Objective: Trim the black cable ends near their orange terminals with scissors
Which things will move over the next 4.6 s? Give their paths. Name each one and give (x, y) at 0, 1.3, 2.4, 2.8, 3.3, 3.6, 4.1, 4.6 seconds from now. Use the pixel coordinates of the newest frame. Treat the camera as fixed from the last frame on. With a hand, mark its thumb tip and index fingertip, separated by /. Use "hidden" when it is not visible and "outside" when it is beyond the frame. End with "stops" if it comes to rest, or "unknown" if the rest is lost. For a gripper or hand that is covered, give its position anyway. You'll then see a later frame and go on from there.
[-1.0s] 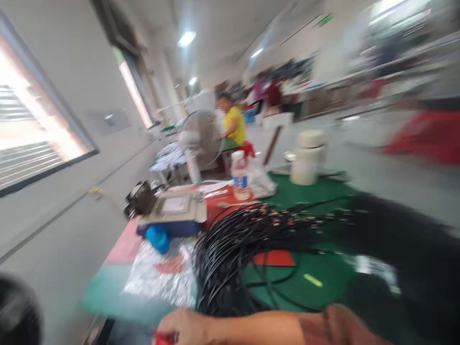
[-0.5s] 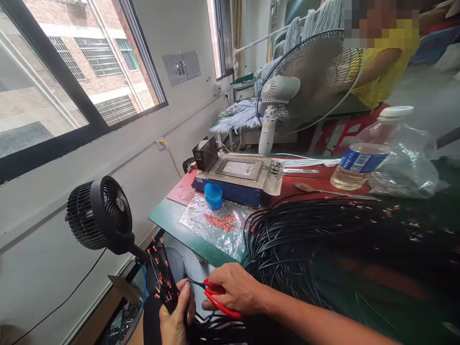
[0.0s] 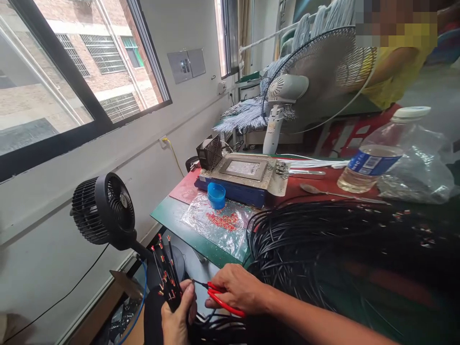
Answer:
red-handled scissors: (218, 296) (220, 279) (219, 277) (219, 278) stops
bundle of black cables with orange terminals: (169, 279) (185, 285) (184, 279) (183, 282) (181, 281) (178, 281) (184, 283) (186, 282)
left hand: (191, 283)/(190, 280) (208, 297)/(210, 300) (206, 288)/(213, 299) (205, 293)/(210, 300) (204, 292)/(209, 297) (201, 291)/(205, 293) (205, 292)/(211, 302) (207, 295)/(212, 302)
right hand: (207, 306)/(228, 300) (208, 286)/(223, 301) (209, 279)/(219, 300) (207, 283)/(220, 301) (209, 281)/(220, 301) (210, 292)/(220, 307) (209, 286)/(222, 305) (211, 289)/(222, 305)

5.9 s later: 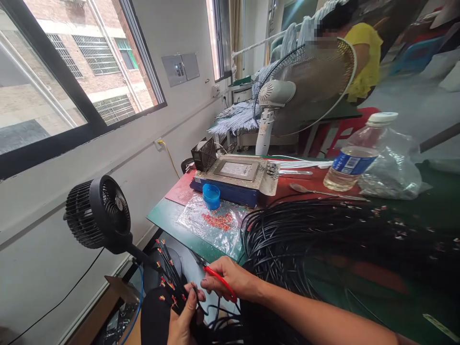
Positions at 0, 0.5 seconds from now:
left hand: (193, 287)/(196, 286) (199, 291)/(203, 294)

